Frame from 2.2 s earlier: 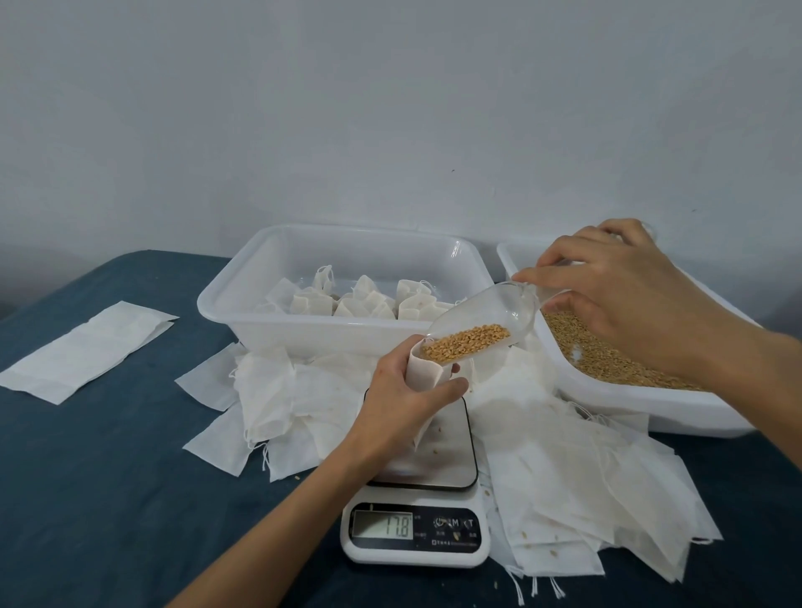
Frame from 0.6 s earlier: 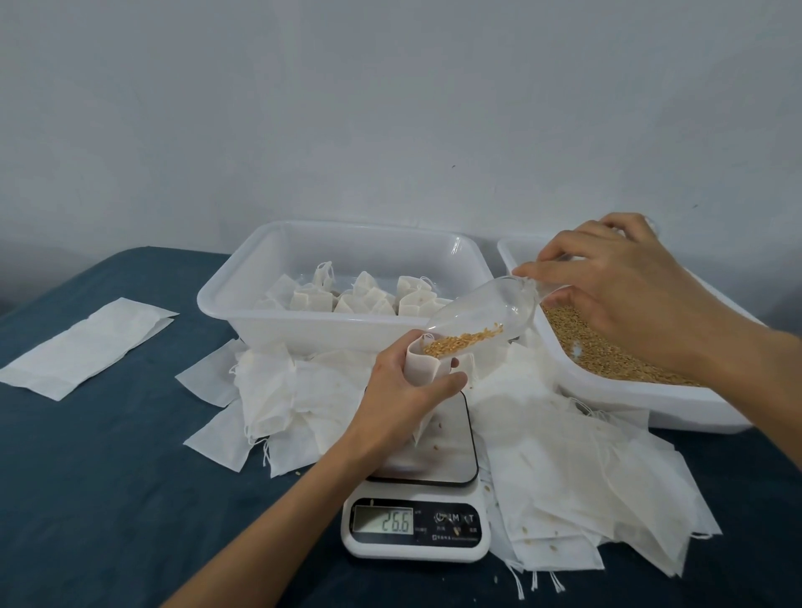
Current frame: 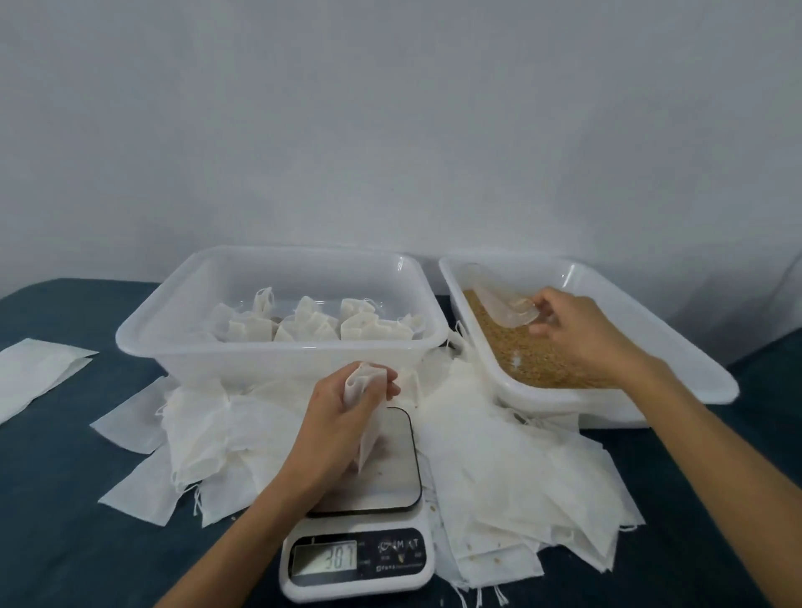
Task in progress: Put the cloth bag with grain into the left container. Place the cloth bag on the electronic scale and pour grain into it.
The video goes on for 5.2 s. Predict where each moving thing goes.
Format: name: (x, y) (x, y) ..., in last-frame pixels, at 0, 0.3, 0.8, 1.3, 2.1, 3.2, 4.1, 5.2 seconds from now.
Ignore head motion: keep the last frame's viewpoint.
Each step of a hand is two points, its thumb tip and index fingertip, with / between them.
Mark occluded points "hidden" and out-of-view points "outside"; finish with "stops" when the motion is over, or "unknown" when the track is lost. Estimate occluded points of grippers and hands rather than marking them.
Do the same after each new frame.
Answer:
clear plastic scoop: (504, 302) (531, 352) stops
white cloth drawstring bag: (367, 411) (367, 401) (354, 266) (410, 315) (382, 330) stops
white cloth drawstring bag: hidden hidden hidden hidden (519, 492) (415, 369) (402, 374) (409, 356)
left hand: (384, 376)/(395, 381) (382, 362)/(401, 366) (352, 243)/(354, 248) (414, 295)/(409, 293) (521, 523)/(548, 469) (385, 358)/(391, 376) (402, 371)/(404, 384) (397, 380)/(398, 359)
right hand: (530, 330)/(530, 315) (567, 364)/(572, 355) (401, 365)/(394, 367) (453, 333)/(441, 340) (521, 303)/(501, 306) (420, 365)/(410, 358) (420, 364)/(430, 363) (435, 341)/(440, 349)

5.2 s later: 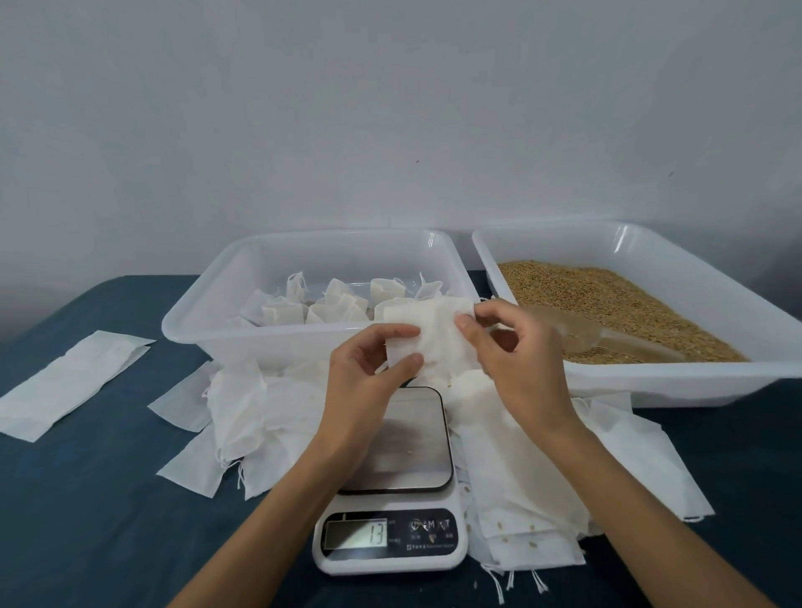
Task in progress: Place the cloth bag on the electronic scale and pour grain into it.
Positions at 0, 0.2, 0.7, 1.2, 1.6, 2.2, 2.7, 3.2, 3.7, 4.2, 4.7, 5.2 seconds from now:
clear plastic scoop: (570, 331) (570, 331) (570, 331) (570, 331) (570, 331) (575, 332) (579, 333) (588, 279) (579, 283) (568, 281) (485, 329) (475, 323)
white cloth drawstring bag: (431, 333) (424, 332) (429, 344) (425, 346) (430, 347) (421, 367) (414, 364) (407, 366) (400, 361) (403, 362) (415, 369) (415, 370)
left hand: (421, 359)/(420, 338) (404, 343)/(411, 329) (402, 335)/(405, 326) (391, 341)/(396, 332) (392, 331)/(385, 302) (438, 390)/(443, 354) (455, 377)/(439, 367) (444, 374)/(430, 355) (435, 366)/(423, 356) (438, 367)/(426, 352) (447, 375)/(435, 354) (450, 377)/(440, 354)
right hand: (458, 316)/(464, 325) (454, 317)/(467, 345) (460, 317)/(492, 359) (456, 319)/(460, 354) (458, 328)/(471, 366) (448, 301)/(432, 322) (610, 356)/(620, 345) (657, 280)/(642, 278) (610, 299)/(615, 288) (604, 291)/(609, 285) (537, 312)/(517, 303) (541, 296)/(515, 282)

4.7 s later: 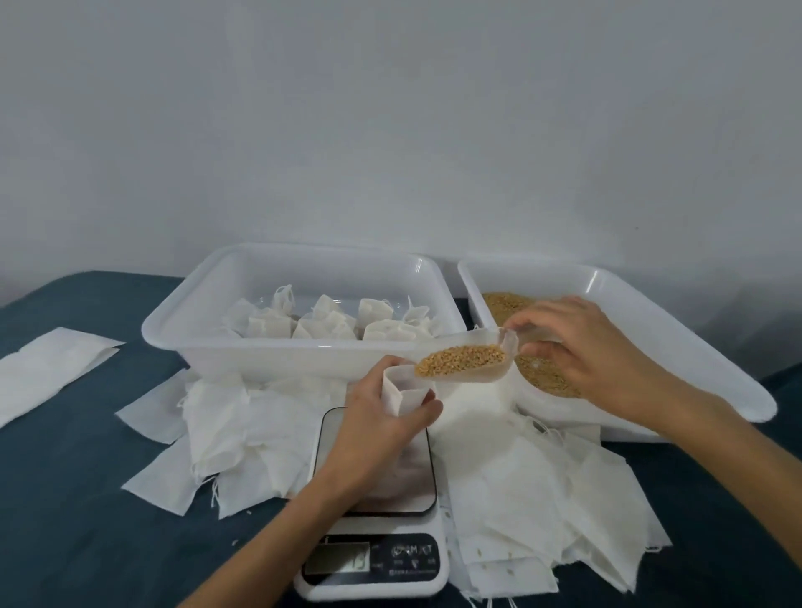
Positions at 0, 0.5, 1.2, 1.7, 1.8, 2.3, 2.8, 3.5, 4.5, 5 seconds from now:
clear plastic scoop: (470, 357) (460, 351) (456, 348) (454, 350) (454, 350) (450, 350) (448, 351) (447, 350) stops
right hand: (523, 346)/(504, 336) (527, 331)/(504, 316) (533, 322)/(506, 307) (526, 324)/(504, 309) (524, 324)/(504, 309) (523, 326)/(501, 309) (522, 324)/(501, 308) (524, 324)/(501, 308) (522, 320)/(498, 303) (519, 317)/(497, 301)

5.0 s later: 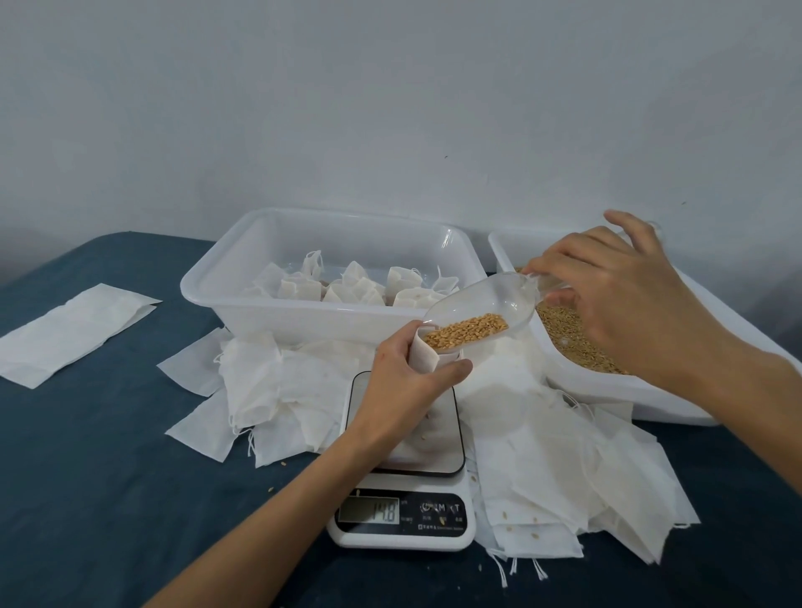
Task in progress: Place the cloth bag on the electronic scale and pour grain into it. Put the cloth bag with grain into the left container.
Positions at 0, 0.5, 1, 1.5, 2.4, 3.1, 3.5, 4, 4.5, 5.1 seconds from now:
clear plastic scoop: (481, 312) (481, 312) (481, 312) (483, 313) (571, 336) (581, 339) stops
white cloth drawstring bag: (430, 355) (429, 355) (430, 356) (431, 356) (419, 365) (405, 299) (391, 246) (403, 279) (409, 276) (409, 276)
white cloth drawstring bag: hidden hidden hidden hidden hidden hidden hidden hidden (526, 459) (523, 420)
left hand: (464, 362)/(448, 337) (467, 362)/(449, 336) (468, 361)/(449, 334) (464, 362)/(451, 340) (428, 327)/(450, 335) (424, 272)/(433, 279) (396, 223)/(395, 228) (392, 268)/(389, 261) (517, 453)/(517, 420) (525, 428)/(526, 407)
right hand: (561, 287)/(539, 269) (562, 287)/(540, 269) (562, 287)/(540, 266) (560, 294)/(540, 277) (605, 316)/(611, 321) (469, 345)/(464, 357) (464, 353)/(461, 365) (526, 300)/(503, 313) (560, 288)/(537, 303) (558, 288)/(536, 303)

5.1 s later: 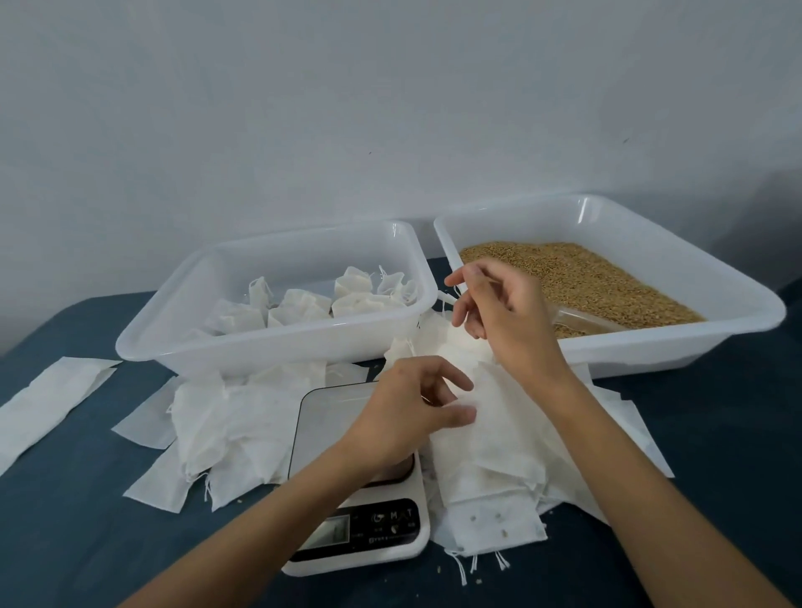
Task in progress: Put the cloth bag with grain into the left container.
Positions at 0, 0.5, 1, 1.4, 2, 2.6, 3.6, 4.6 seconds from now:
white cloth drawstring bag: (469, 407) (394, 364) (362, 365) (380, 368) (376, 350) (382, 344) (371, 352) (384, 336)
left hand: (473, 414)/(469, 394) (376, 345)/(391, 342) (336, 349)/(335, 330) (380, 344)/(362, 366) (377, 352)/(365, 371) (365, 344)/(372, 360) (355, 341)/(360, 360) (367, 353)/(365, 335)
right hand: (471, 267)/(455, 286) (428, 295)/(421, 299) (400, 346)/(394, 346) (411, 328)/(404, 328) (385, 336)/(398, 332) (405, 350)/(387, 350) (367, 369)/(368, 354) (408, 313)/(411, 347)

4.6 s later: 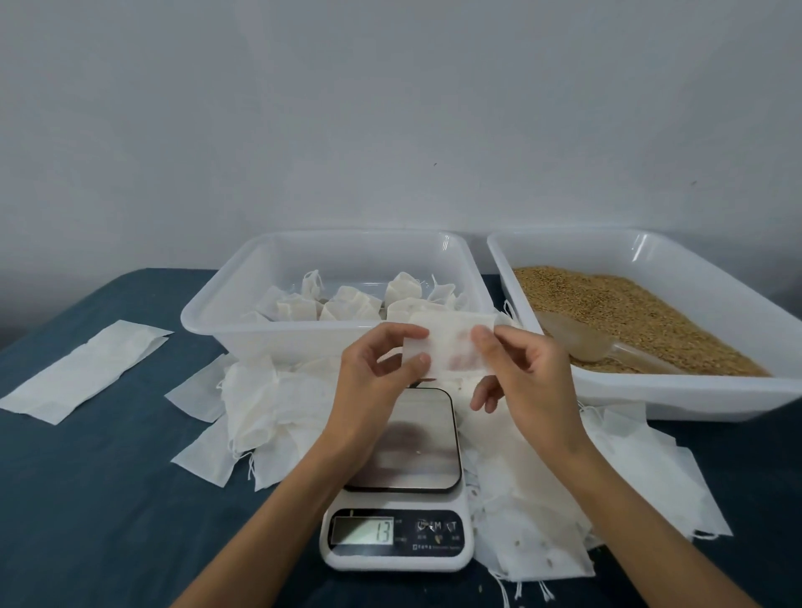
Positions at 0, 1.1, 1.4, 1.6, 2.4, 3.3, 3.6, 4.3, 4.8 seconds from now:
clear plastic scoop: (578, 338) (578, 338) (578, 338) (578, 338) (613, 296) (585, 323) (595, 308) (504, 300) (484, 324)
white cloth drawstring bag: (449, 345) (445, 386) (441, 394) (436, 376) (418, 364) stops
left hand: (425, 358)/(426, 340) (464, 405)/(461, 337) (482, 404)/(473, 362) (473, 391)/(462, 367) (457, 372)/(447, 354) (457, 373)/(449, 356) (453, 369)/(445, 354) (446, 368)/(435, 349) (450, 369)/(441, 347)
right hand: (478, 325)/(476, 359) (444, 353)/(481, 388) (424, 335)/(440, 378) (522, 261)/(522, 283) (643, 310)/(659, 324) (609, 334)/(614, 324) (639, 315)/(643, 314) (543, 311)/(528, 300) (560, 310)/(517, 286)

